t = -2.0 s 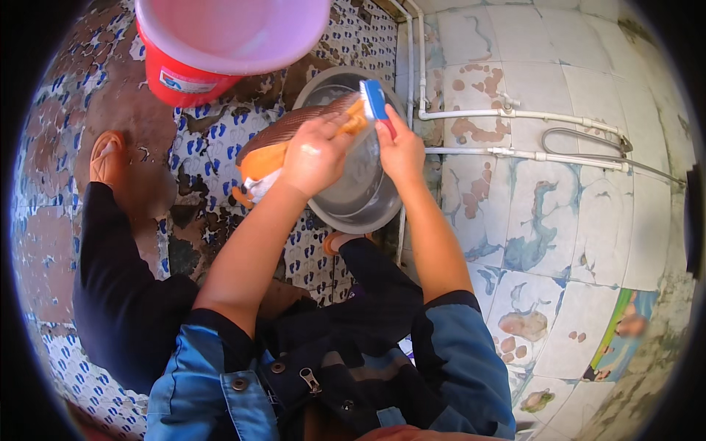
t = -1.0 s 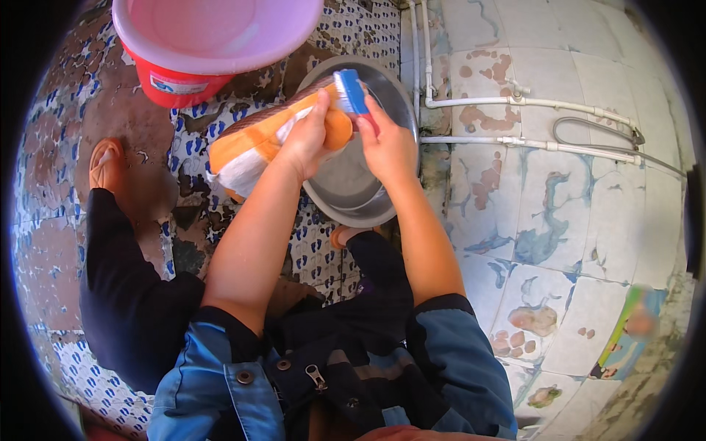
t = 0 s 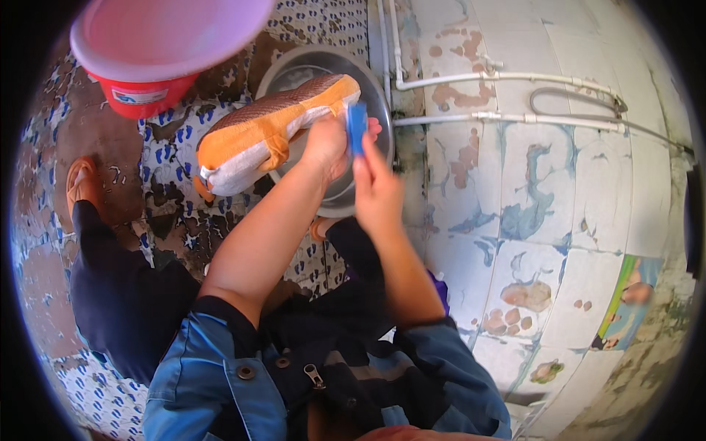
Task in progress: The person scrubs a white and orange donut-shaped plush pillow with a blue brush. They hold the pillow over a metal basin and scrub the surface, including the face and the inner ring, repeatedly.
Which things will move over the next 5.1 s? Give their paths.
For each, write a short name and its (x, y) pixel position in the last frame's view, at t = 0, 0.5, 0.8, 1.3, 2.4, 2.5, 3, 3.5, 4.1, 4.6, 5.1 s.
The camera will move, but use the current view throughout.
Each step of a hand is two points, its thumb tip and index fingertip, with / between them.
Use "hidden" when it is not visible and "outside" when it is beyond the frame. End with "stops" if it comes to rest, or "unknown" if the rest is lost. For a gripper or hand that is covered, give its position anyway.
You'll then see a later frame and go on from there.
orange and white plush: (274, 130) (267, 131) (268, 133) (267, 131) (262, 138) (262, 138) (271, 123) (278, 123) (284, 119) (278, 121) (278, 117)
blue scrub brush with red handle: (357, 132) (357, 122) (373, 106) (391, 107) (327, 89) (333, 82) (341, 72) (295, 111) (300, 95) (299, 97) (294, 99)
left hand: (346, 110)/(363, 116) (334, 108)/(353, 108) (344, 110)/(357, 109) (343, 103)/(360, 105) (347, 126)/(353, 125) (345, 136)/(341, 131) (258, 152)/(244, 98) (244, 140)/(240, 119) (249, 135)/(246, 116) (241, 134)/(240, 119) (249, 130)/(242, 119)
right hand: (357, 159)/(363, 134) (358, 153)/(366, 129) (366, 143)/(375, 123) (388, 130)/(394, 112) (331, 119)/(350, 89) (334, 107)/(351, 84) (341, 91)/(353, 81) (313, 130)/(321, 135) (309, 118)/(319, 124) (309, 119)/(321, 121) (296, 126)/(306, 126)

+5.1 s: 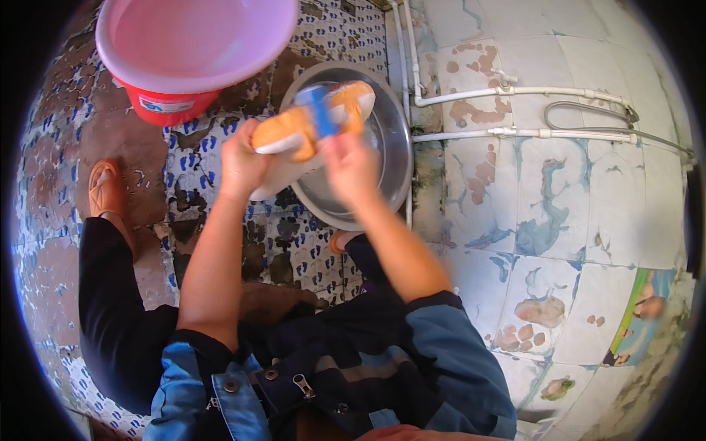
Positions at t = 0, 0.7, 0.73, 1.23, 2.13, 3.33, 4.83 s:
blue scrub brush with red handle: (321, 117) (274, 136) (258, 158) (384, 105) (276, 149) (389, 110) (373, 123)
left hand: (277, 144)/(271, 133) (271, 135)/(266, 124) (271, 137)/(267, 126) (272, 147)/(269, 133) (272, 144)/(268, 128) (265, 144)/(255, 132) (320, 146)/(310, 123)
right hand: (323, 142)/(332, 143) (291, 162)/(298, 159) (297, 158)/(303, 155) (358, 122)/(358, 131) (305, 161)/(311, 164) (379, 130)/(375, 141) (365, 146)/(369, 153)

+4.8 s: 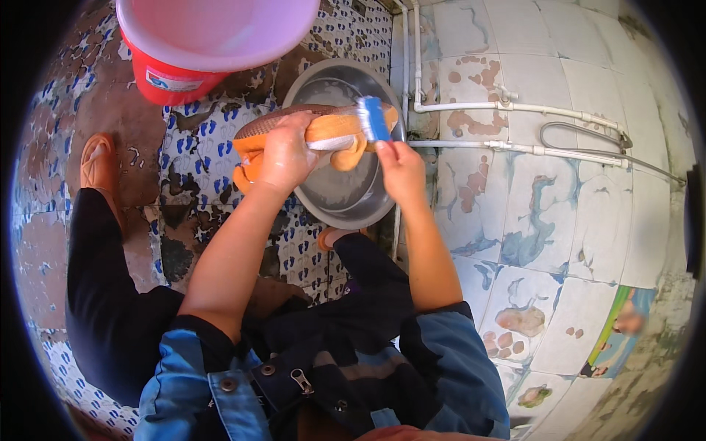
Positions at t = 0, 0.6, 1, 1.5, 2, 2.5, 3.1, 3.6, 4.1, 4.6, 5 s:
orange and white plush: (316, 136) (312, 139) (311, 142) (312, 142) (333, 135) (305, 139) (297, 139) (301, 137) (306, 137) (312, 125) (310, 120)
blue scrub brush with red handle: (376, 122) (322, 132) (380, 97) (393, 91) (438, 98) (411, 112) (369, 111) (377, 111) (388, 117) (327, 135) (371, 106)
left hand: (322, 141)/(314, 117) (321, 142)/(311, 122) (330, 166)/(312, 105) (299, 177)/(278, 157) (336, 176)/(343, 157) (305, 184)/(300, 143) (298, 186)/(279, 158) (294, 182)/(283, 141) (294, 167)/(300, 151) (288, 152)/(286, 139) (284, 151)/(279, 140)
right hand: (367, 144)/(370, 152) (336, 158)/(343, 160) (372, 125)/(380, 128) (386, 109)/(384, 114) (426, 117)/(417, 111) (402, 127)/(397, 125) (351, 136)/(356, 135) (360, 134)/(360, 136) (386, 138)/(376, 140) (345, 151)/(351, 154) (359, 126)/(365, 134)

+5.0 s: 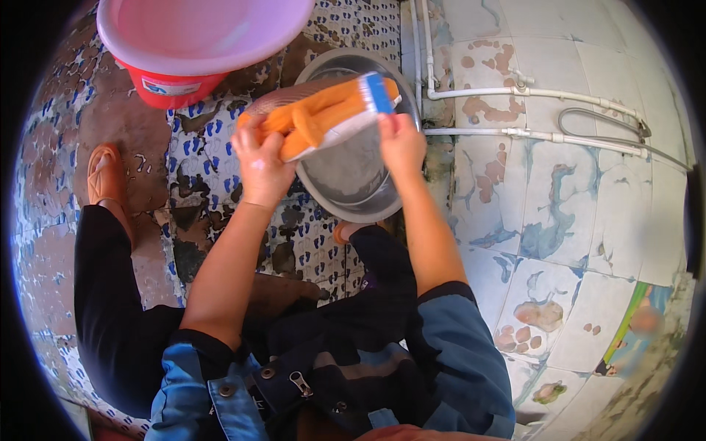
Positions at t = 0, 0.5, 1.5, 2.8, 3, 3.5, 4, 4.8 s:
orange and white plush: (316, 116) (317, 123) (311, 122) (289, 118) (293, 118) (306, 118) (314, 121) (311, 123)
blue scrub brush with red handle: (379, 98) (311, 119) (367, 90) (185, 53) (222, 22) (334, 114) (334, 111) (365, 96)
right hand: (368, 119)/(374, 127) (341, 130)/(352, 136) (374, 108)/(385, 117) (184, 46)/(195, 53) (237, 15)/(236, 27) (350, 140)/(351, 118) (345, 142)/(346, 120) (365, 130)/(371, 107)

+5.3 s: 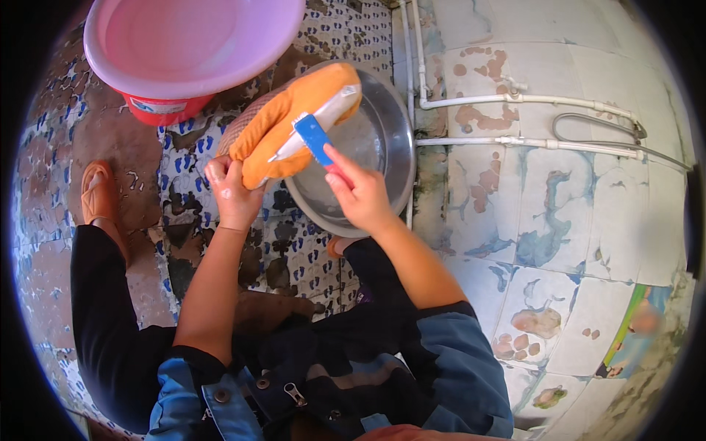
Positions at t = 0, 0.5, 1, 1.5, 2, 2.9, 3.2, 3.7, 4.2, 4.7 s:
orange and white plush: (287, 123) (274, 131) (288, 123) (297, 125) (300, 129) (296, 122) (297, 124) (306, 126) (305, 126) (308, 136)
blue scrub brush with red handle: (316, 142) (337, 104) (291, 145) (331, 117) (327, 103) (276, 169) (314, 122) (372, 100) (383, 102) (369, 113)
left hand: (265, 175)/(246, 166) (252, 182)/(239, 165) (269, 168)/(255, 158) (283, 165)/(269, 158) (288, 167)/(281, 161) (281, 165)/(265, 157) (286, 161)/(272, 155) (297, 175)/(255, 114) (294, 150)/(278, 115) (278, 170)/(264, 147)
right hand: (336, 166)/(339, 137) (348, 127)/(360, 108) (316, 168)/(320, 139) (349, 137)/(355, 118) (341, 134)/(342, 112) (315, 164)/(321, 137) (345, 138)/(348, 133) (370, 118)/(373, 112) (380, 136)/(383, 116) (362, 141)/(368, 138)

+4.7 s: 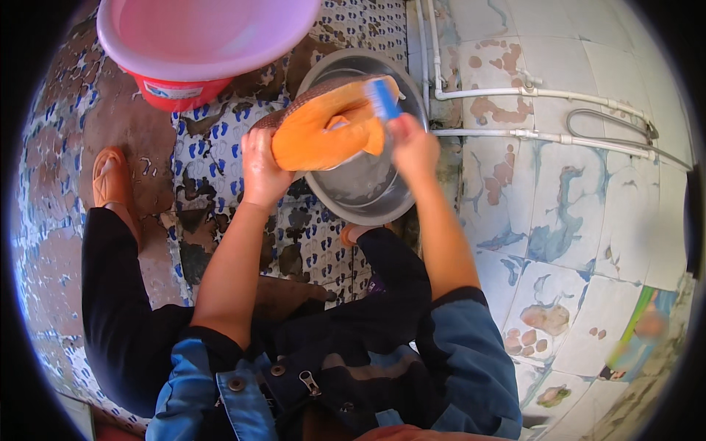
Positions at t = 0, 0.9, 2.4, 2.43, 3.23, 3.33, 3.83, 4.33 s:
orange and white plush: (324, 123) (312, 118) (315, 125) (316, 128) (314, 140) (311, 131) (313, 122) (315, 115)
blue scrub brush with red handle: (385, 103) (352, 118) (329, 138) (330, 141) (367, 125) (350, 107) (336, 120) (356, 98)
left hand: (293, 157)/(281, 134) (310, 147)/(281, 92) (281, 149)/(272, 122) (282, 150)/(273, 123) (299, 160)/(304, 131) (296, 157)/(303, 129) (275, 144)/(274, 112) (279, 141)/(269, 105)
right hand: (379, 130)/(384, 127) (354, 148)/(355, 147) (364, 143)/(368, 145) (360, 150)/(362, 152) (381, 129)/(380, 125) (377, 111)/(369, 104) (364, 129)/(367, 126) (378, 108)/(381, 105)

